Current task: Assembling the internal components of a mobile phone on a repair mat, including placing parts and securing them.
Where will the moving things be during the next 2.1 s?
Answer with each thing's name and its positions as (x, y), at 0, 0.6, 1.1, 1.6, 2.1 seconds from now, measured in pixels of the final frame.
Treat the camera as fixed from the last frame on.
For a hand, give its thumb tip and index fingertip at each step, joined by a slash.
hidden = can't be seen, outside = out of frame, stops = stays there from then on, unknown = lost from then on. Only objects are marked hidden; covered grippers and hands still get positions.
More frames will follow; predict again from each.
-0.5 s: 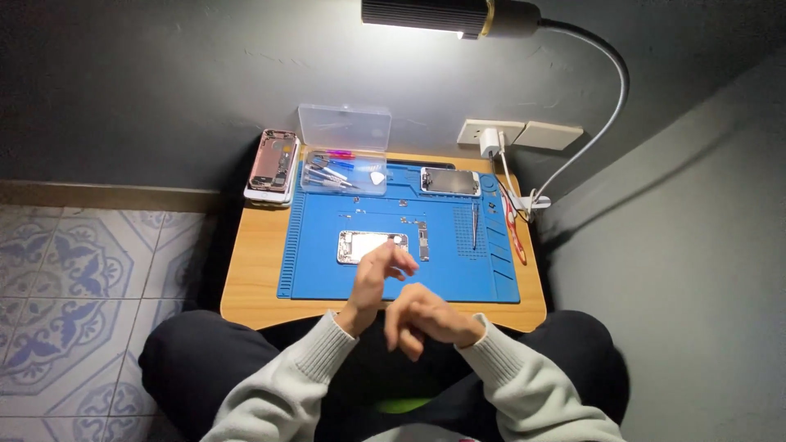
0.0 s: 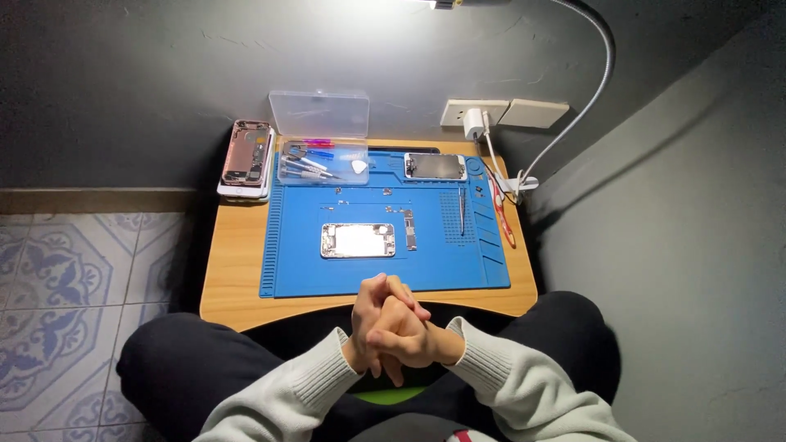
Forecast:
left hand: (403, 304)/(396, 284) (387, 273)/(427, 260) (404, 265)/(415, 289) (422, 276)/(436, 254) (416, 273)/(416, 288)
right hand: (368, 339)/(388, 372) (431, 280)/(417, 311) (379, 284)/(414, 283) (395, 273)/(396, 255) (435, 234)/(389, 239)

